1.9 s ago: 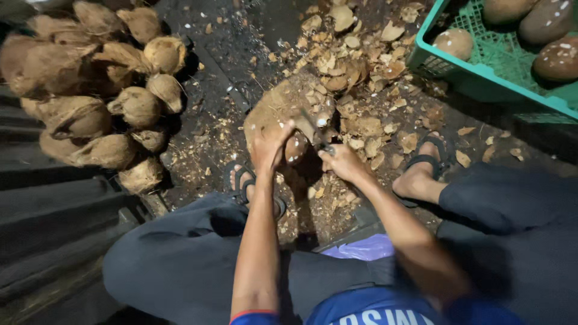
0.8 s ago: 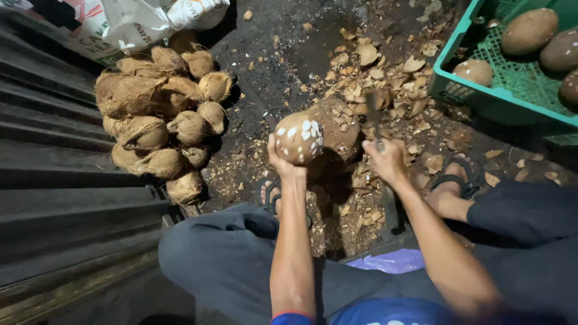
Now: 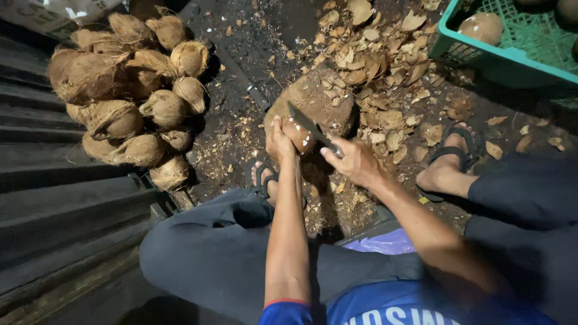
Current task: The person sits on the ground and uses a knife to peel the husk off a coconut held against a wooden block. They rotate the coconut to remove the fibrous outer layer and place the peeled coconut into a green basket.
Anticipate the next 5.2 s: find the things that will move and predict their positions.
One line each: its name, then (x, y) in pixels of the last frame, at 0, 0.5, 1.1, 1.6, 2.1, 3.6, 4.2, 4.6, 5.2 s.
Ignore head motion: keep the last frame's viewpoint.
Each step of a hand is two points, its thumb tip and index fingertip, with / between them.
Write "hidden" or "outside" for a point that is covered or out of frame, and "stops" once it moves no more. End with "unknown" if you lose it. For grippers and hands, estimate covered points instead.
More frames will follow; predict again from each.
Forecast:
peeled brown coconut with white spots: (296, 134) (300, 133) (303, 133) (306, 141) (311, 131) (309, 128) (314, 131) (311, 128) (308, 129)
long-handled chopping knife: (329, 144) (326, 148) (338, 142) (362, 127) (360, 124) (350, 133) (339, 146) (348, 136) (344, 142)
left hand: (278, 116)/(279, 129) (278, 117)/(279, 127) (284, 118)/(286, 124) (305, 126)/(297, 127) (326, 145)/(308, 114) (325, 146)/(295, 113) (321, 139)/(301, 108) (322, 148)/(295, 107) (325, 149)/(296, 106)
right hand: (325, 155)/(333, 158) (322, 155)/(326, 159) (333, 147)/(342, 155) (359, 136)/(364, 124) (349, 128)/(353, 129) (349, 146)/(355, 147) (334, 153)/(342, 149) (343, 139)/(350, 144) (337, 148)/(345, 155)

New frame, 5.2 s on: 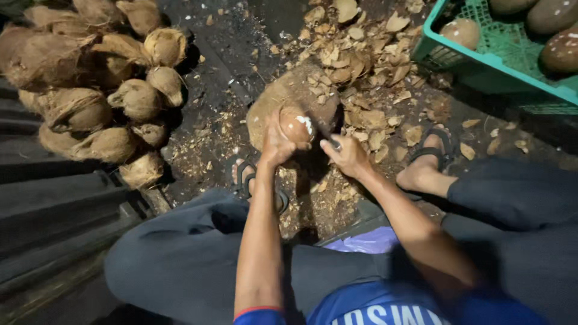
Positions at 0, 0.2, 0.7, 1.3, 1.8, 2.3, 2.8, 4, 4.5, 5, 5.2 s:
long-handled chopping knife: (331, 140) (339, 133) (341, 136) (356, 130) (364, 128) (344, 131) (352, 128) (335, 132) (337, 130) stops
left hand: (311, 146)/(283, 101) (308, 153)/(278, 100) (309, 153)/(281, 103) (316, 149)/(279, 105) (266, 111)/(260, 107) (275, 115)/(275, 107) (280, 104)/(265, 110) (277, 101)/(272, 111) stops
right hand: (324, 146)/(332, 153) (333, 144)/(341, 150) (326, 143)/(335, 146) (336, 136)/(343, 145) (330, 140)/(339, 150) (320, 147)/(328, 154) (328, 142)/(336, 151) (316, 143)/(322, 146) (323, 145)/(330, 152) (324, 139)/(331, 146) (325, 146)/(332, 153)

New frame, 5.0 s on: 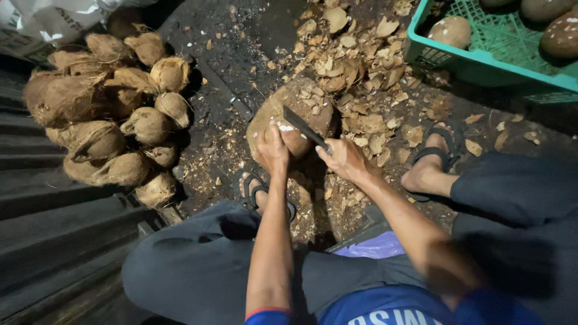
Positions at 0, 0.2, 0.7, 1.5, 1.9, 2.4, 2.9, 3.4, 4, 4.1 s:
peeled brown coconut with white spots: (292, 140) (293, 141) (291, 139) (306, 139) (415, 61) outside outside stops
long-handled chopping knife: (322, 144) (324, 148) (330, 142) (400, 143) (400, 143) (400, 143) (400, 143) (410, 100) (287, 95) (296, 111)
left hand: (274, 122)/(270, 129) (274, 122)/(268, 128) (278, 137)/(268, 128) (300, 127)/(280, 131) (349, 118)/(345, 88) (222, 129)/(215, 100) (264, 97)/(260, 64) (153, 57)/(150, 46) (139, 135)/(130, 147) (140, 134)/(122, 146)
right hand: (320, 152)/(328, 158) (322, 158)/(330, 164) (323, 152)/(331, 155) (335, 123)/(340, 110) (452, 50)/(425, 57) outside (385, 123)/(381, 119) (453, 102)/(452, 105) (337, 93)/(351, 89) (345, 112)/(360, 107)

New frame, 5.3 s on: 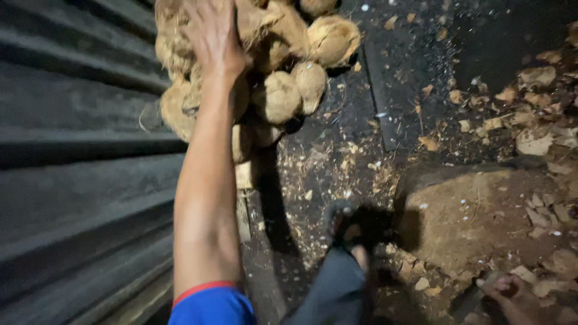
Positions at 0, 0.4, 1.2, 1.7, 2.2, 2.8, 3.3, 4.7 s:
long-handled chopping knife: (488, 287) (491, 283) outside outside outside outside outside outside
large coconut with fibrous husk: (230, 23) outside (479, 133) outside (505, 237) (526, 252) (525, 249) (500, 257)
left hand: (236, 54)/outside (292, 32)/outside (489, 157)/(465, 117) outside (526, 230)/(484, 197) (541, 236)/(509, 213) (547, 242)/(509, 211) (507, 254)/(503, 227)
right hand: (479, 281)/(500, 287) (478, 279)/(495, 284) (563, 224)/outside outside outside outside/(550, 317) (548, 316)/(550, 313) outside

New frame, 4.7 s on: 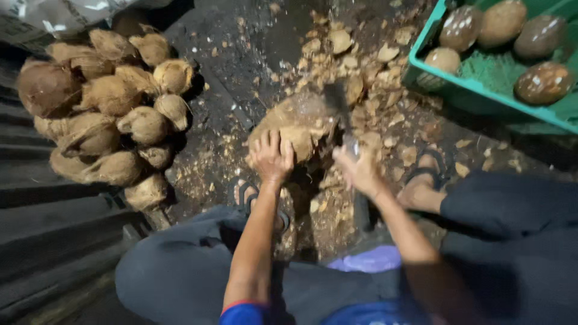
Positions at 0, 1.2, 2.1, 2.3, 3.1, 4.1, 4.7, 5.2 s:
long-handled chopping knife: (349, 140) (361, 132) (337, 122) (337, 122) (337, 122) (350, 150) (356, 130) (340, 130)
large coconut with fibrous husk: (287, 146) (280, 140) (278, 135) (275, 134) (271, 127) (277, 138) (284, 140) (281, 129)
left hand: (289, 143)/(278, 129) (291, 135)/(263, 122) (284, 124)/(265, 121) (281, 122)/(264, 119) (282, 114)/(260, 111) (283, 121)/(248, 111) (277, 131)/(259, 132) (256, 124)/(260, 129)
right hand: (334, 149)/(340, 165) (348, 148)/(359, 139) (308, 146)/(312, 144) (308, 143)/(310, 140) (341, 208)/(340, 215) (352, 176)/(361, 158) (346, 156)/(351, 135) (336, 146)/(339, 136)

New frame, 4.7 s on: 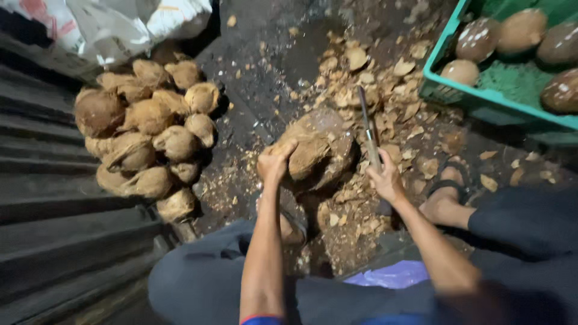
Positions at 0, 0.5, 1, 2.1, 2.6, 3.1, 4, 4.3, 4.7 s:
long-handled chopping knife: (372, 144) (355, 144) (347, 154) (378, 130) (345, 165) (345, 168) (369, 144) (341, 174) (357, 154)
large coconut with fibrous husk: (303, 154) (299, 143) (300, 146) (299, 151) (302, 152) (302, 153) (304, 157) stops
left hand: (296, 145)/(279, 146) (276, 139)/(280, 143) (278, 143)/(280, 144) (283, 150)/(280, 146) (277, 145)/(281, 149) (280, 146)/(283, 147) (288, 144)/(285, 148) (292, 143)/(284, 149) (300, 143)/(287, 150)
right hand: (363, 170)/(368, 149) (352, 160)/(354, 150) (342, 163)/(348, 164) (352, 134)/(351, 150) (337, 174)/(347, 183) (337, 174)/(345, 183) (352, 151)/(355, 163) (338, 185)/(344, 190) (343, 161)/(350, 176)

